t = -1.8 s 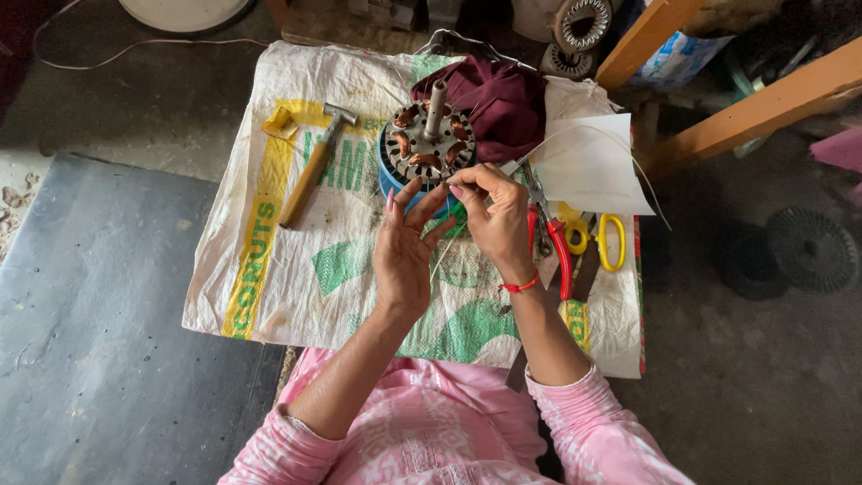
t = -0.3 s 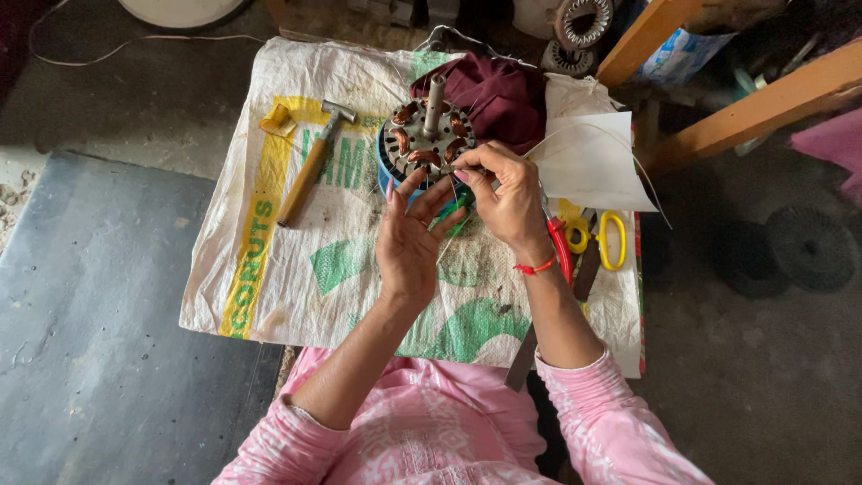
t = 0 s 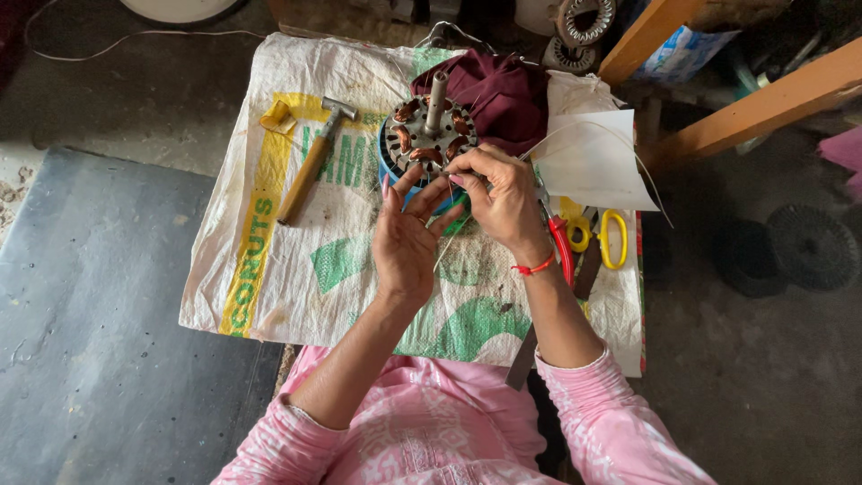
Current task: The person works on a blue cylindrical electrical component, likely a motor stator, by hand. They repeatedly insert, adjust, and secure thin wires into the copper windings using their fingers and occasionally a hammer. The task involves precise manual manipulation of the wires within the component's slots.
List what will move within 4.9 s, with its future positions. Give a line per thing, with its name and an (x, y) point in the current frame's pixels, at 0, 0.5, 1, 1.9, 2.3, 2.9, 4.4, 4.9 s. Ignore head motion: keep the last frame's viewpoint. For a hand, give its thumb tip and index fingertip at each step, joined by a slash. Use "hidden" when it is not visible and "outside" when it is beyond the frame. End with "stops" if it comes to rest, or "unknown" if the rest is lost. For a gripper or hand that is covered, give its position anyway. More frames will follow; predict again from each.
thin copper wire: (446, 175) (446, 184) (448, 202) (449, 183) stops
left hand: (384, 192)/(422, 167) (381, 194)/(416, 175) (386, 222)/(422, 197) (465, 213)/(438, 140) (484, 222)/(446, 141) (490, 234)/(450, 148) (434, 207)/(428, 147) (441, 206)/(445, 139)
right hand: (458, 170)/(453, 167) (460, 178)/(452, 175) (464, 201)/(456, 199) (456, 189)/(458, 180) (455, 184)/(457, 177) (455, 182)/(458, 181) (464, 187)/(473, 181) (459, 182)/(468, 176)

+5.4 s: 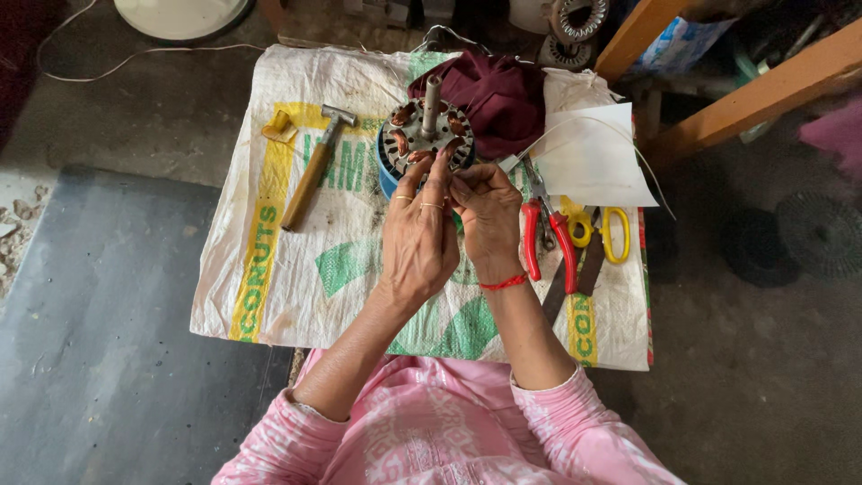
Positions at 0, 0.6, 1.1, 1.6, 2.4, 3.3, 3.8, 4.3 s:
thin copper wire: (450, 186) (455, 199) (452, 180) (441, 173) (433, 189) (474, 205) (462, 196) (456, 201)
left hand: (441, 217)/(439, 145) (447, 240)/(442, 181) (434, 212)/(411, 163) (430, 213)/(411, 165) (400, 228)/(405, 189) (405, 234)/(416, 221) (449, 207)/(457, 205) (446, 210)/(454, 210)
right hand: (455, 184)/(467, 176) (461, 211)/(471, 201) (460, 182)/(467, 175) (448, 175)/(446, 166) (440, 190)/(437, 184) (490, 206)/(489, 201) (478, 197)/(480, 192) (464, 201)/(463, 196)

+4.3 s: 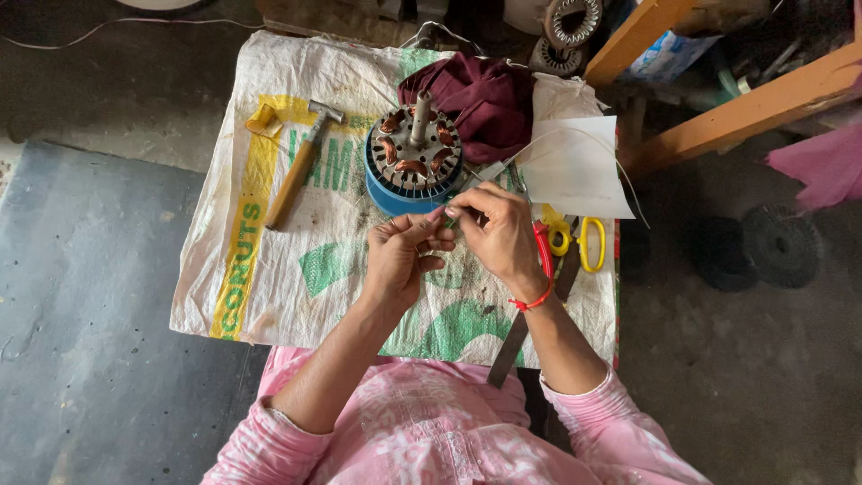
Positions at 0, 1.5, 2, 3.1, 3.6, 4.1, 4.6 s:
thin copper wire: (443, 207) (440, 209) (463, 185) (440, 180) (438, 192) (442, 216) (441, 198)
left hand: (433, 215)/(440, 216) (442, 216)/(447, 221) (426, 220)/(449, 224) (386, 201)/(441, 188) (380, 212)/(437, 199) (374, 245)/(435, 230) (437, 203)/(439, 170)
right hand: (452, 208)/(450, 203) (452, 208)/(448, 199) (475, 194)/(483, 194) (446, 184)/(446, 180) (445, 196)/(445, 191) (448, 225)/(447, 218) (447, 207)/(446, 203)

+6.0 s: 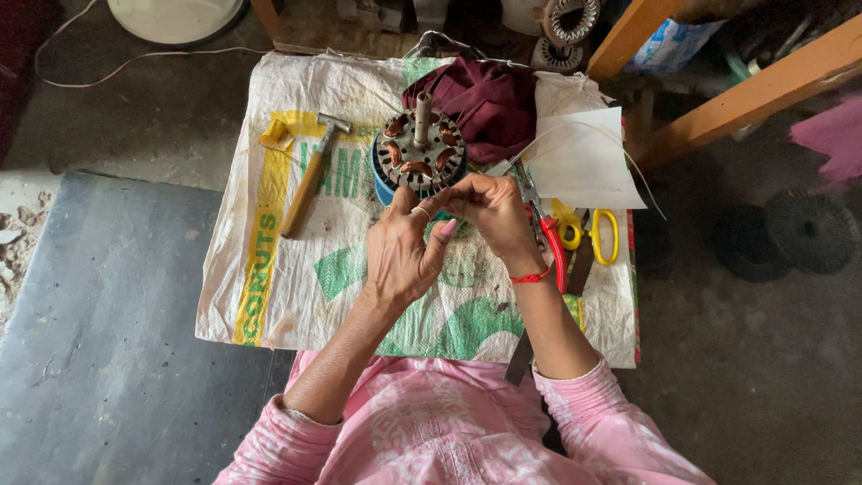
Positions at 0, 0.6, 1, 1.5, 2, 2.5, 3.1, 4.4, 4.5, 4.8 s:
thin copper wire: (444, 197) (451, 220) (460, 207) (430, 191) (422, 195) (425, 189) (422, 192) (420, 197) (425, 191) (418, 206)
left hand: (455, 221)/(447, 188) (441, 232)/(442, 184) (449, 194)/(458, 182) (409, 193)/(412, 201) (410, 204)/(418, 212) (412, 207)/(416, 216) stops
right hand: (447, 203)/(445, 198) (461, 227)/(462, 224) (470, 216)/(474, 216) (455, 197)/(464, 186) (432, 185)/(435, 187) (437, 183)/(441, 182) (433, 188)/(436, 184) (432, 197)/(435, 194) (436, 188)/(439, 185) (429, 211)/(429, 206)

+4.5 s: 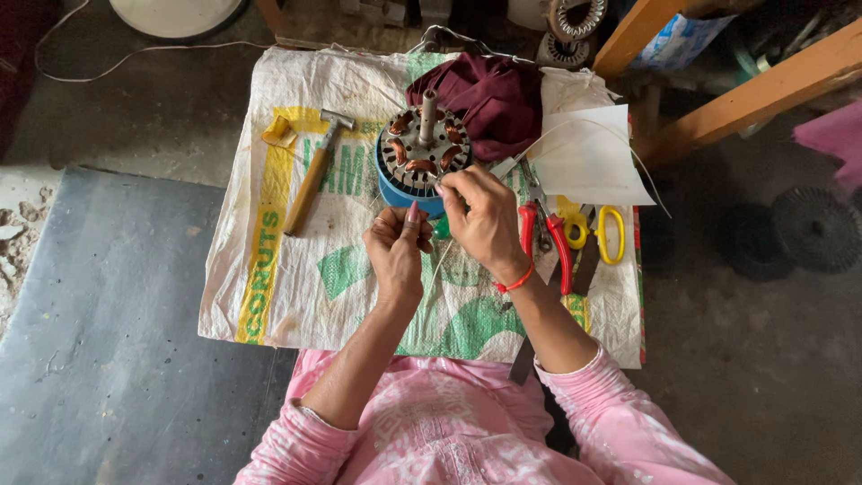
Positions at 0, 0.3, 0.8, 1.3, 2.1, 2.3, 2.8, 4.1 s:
thin copper wire: (430, 190) (422, 205) (422, 208) (429, 207) (435, 187) (432, 199) (434, 199) (436, 180)
left hand: (414, 206)/(421, 219) (413, 207)/(421, 219) (417, 210)/(423, 222) (419, 217)/(415, 225) (417, 220)/(417, 222) (418, 223)/(420, 222) (419, 221)/(418, 224) (377, 206)/(415, 185)
right hand: (441, 187)/(444, 184) (434, 211)/(434, 205) (434, 211)/(434, 206) (438, 208)/(440, 203) (439, 181)/(444, 176) (438, 200)/(443, 194) (439, 197)/(443, 191) (441, 181)/(444, 176)

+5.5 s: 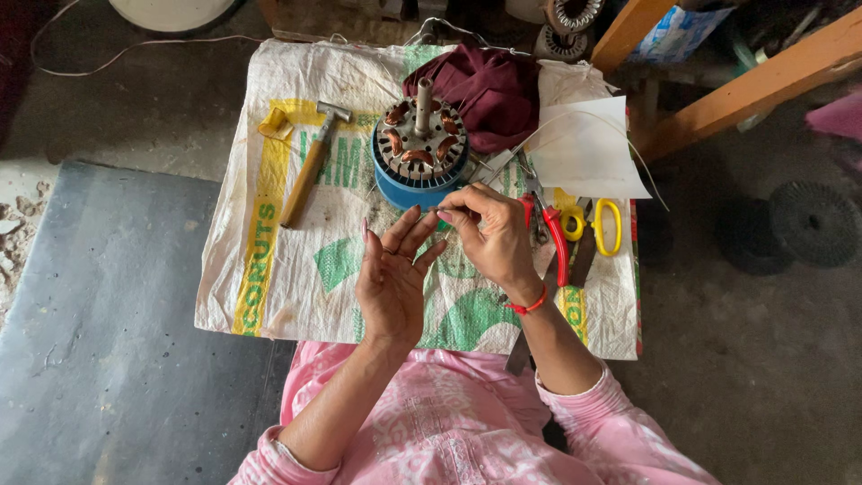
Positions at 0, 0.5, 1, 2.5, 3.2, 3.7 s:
thin copper wire: (435, 209) (457, 192) (437, 180) (449, 171) (450, 171) (454, 179)
left hand: (364, 235)/(416, 212) (407, 207)/(401, 151) (454, 200)/(415, 136) (460, 210)/(424, 142) (468, 223)/(427, 149) (473, 234)/(432, 158)
right hand: (443, 210)/(445, 207) (469, 194)/(473, 193) (445, 185)/(446, 182) (458, 172)/(457, 169) (455, 174)/(455, 171) (460, 181)/(460, 181)

